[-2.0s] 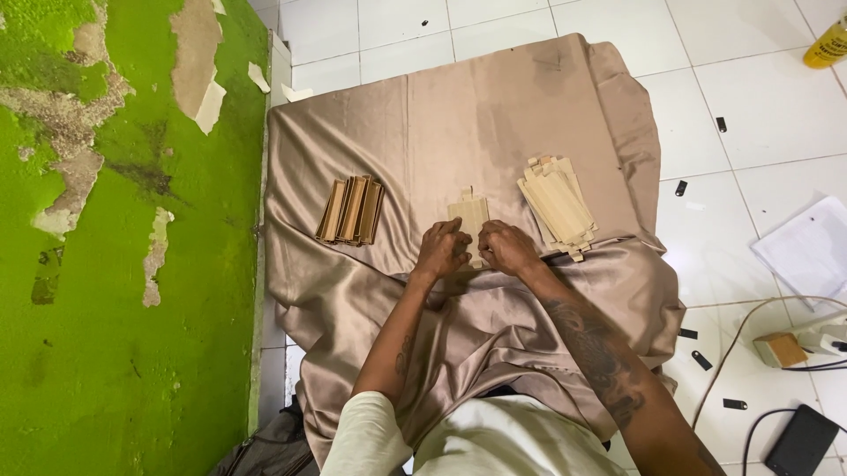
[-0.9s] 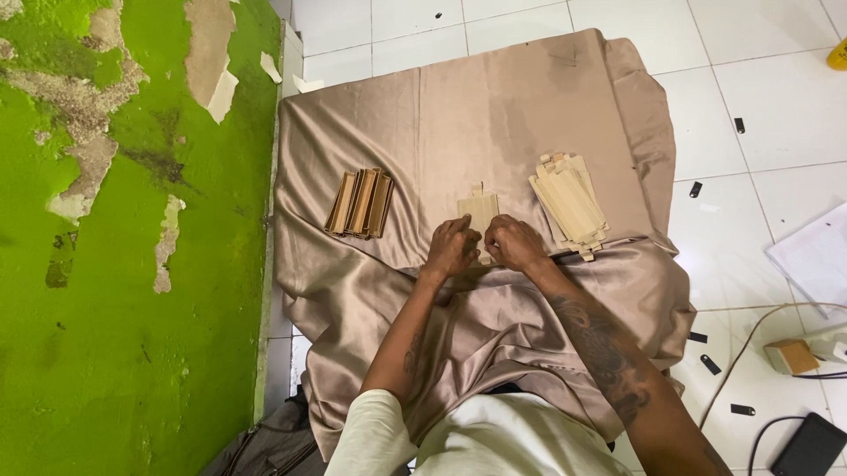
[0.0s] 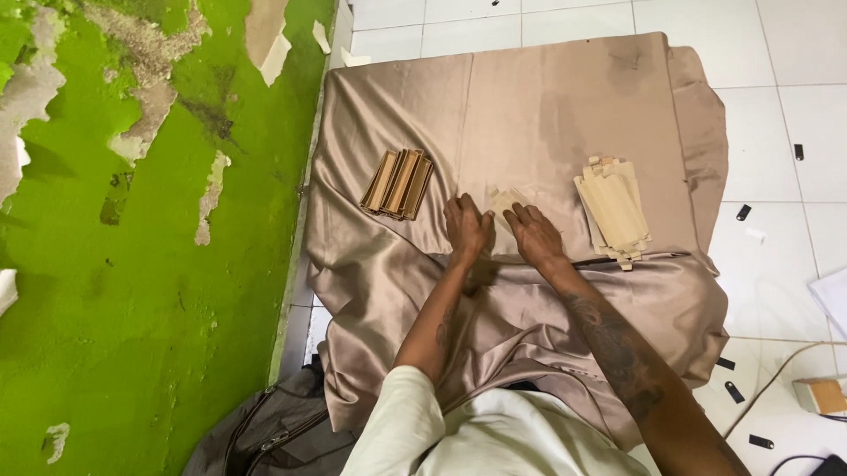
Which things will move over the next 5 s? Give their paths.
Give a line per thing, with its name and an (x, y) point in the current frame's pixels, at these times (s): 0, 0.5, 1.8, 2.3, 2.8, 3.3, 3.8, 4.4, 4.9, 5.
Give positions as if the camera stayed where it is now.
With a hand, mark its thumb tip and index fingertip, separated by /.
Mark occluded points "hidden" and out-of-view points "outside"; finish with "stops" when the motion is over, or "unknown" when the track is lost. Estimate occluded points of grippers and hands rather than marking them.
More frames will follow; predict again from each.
left hand: (493, 214)/(469, 201) (494, 219)/(471, 200) (486, 205)/(481, 199) (489, 200)/(490, 198) (486, 217)/(487, 200) (490, 214)/(493, 203) (476, 219)/(483, 202) (482, 211)/(491, 203) (486, 216)/(492, 211) (488, 217)/(494, 209)
right hand: (517, 230)/(504, 217) (506, 225)/(502, 208) (503, 223)/(507, 200) (504, 224)/(508, 200) (503, 224)/(505, 203) (502, 222)/(506, 205) stops

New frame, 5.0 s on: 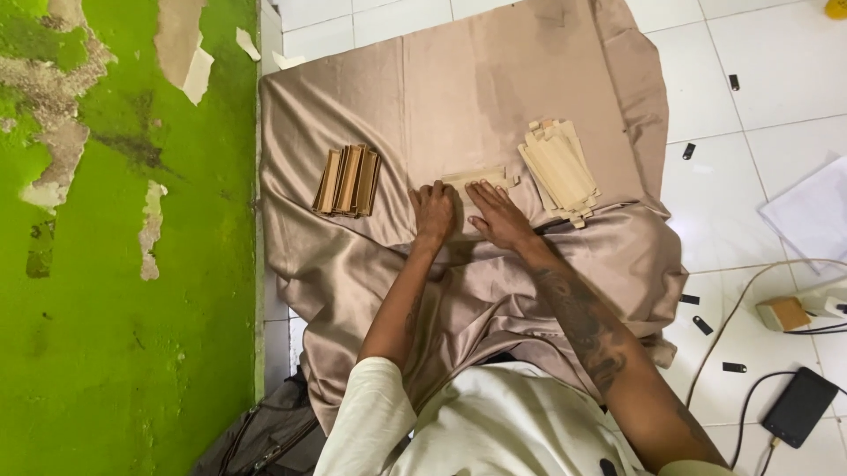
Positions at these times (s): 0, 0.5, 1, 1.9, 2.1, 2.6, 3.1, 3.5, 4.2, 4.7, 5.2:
left hand: (445, 202)/(450, 194) (446, 202)/(447, 195) (450, 202)/(450, 186) (435, 187)/(428, 185) (435, 188)/(426, 186) (435, 187)/(427, 190) (434, 195)/(427, 183) (437, 195)/(423, 179) (430, 195)/(429, 178) (435, 215)/(437, 201) (434, 201)/(438, 194)
right hand: (468, 220)/(464, 191) (487, 228)/(492, 198) (495, 190)/(504, 156) (492, 174)/(495, 172) (494, 172)/(497, 170) (488, 178)/(493, 174) (489, 184)/(507, 151) (487, 187)/(496, 156) (490, 191)/(488, 172) (503, 204)/(488, 195) (487, 197)/(492, 196)

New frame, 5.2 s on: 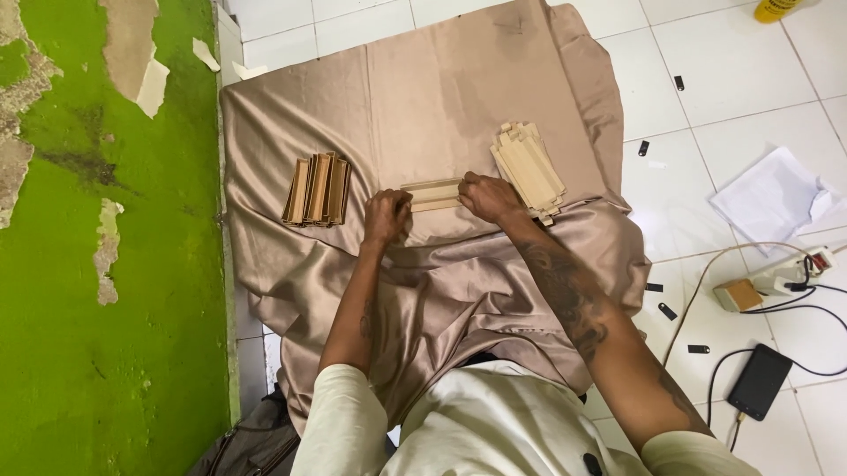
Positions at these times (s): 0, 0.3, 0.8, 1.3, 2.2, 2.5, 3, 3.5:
left hand: (407, 206)/(410, 199) (411, 206)/(415, 201) (412, 215)/(413, 209) (418, 208)/(417, 204) (420, 194)/(421, 190) stops
right hand: (459, 200)/(463, 198) (456, 197)/(460, 198) (457, 198)/(458, 201) (453, 204)/(457, 206) (449, 203)/(447, 193) (447, 200)/(451, 198) (448, 192)/(446, 183) (439, 189)/(438, 175)

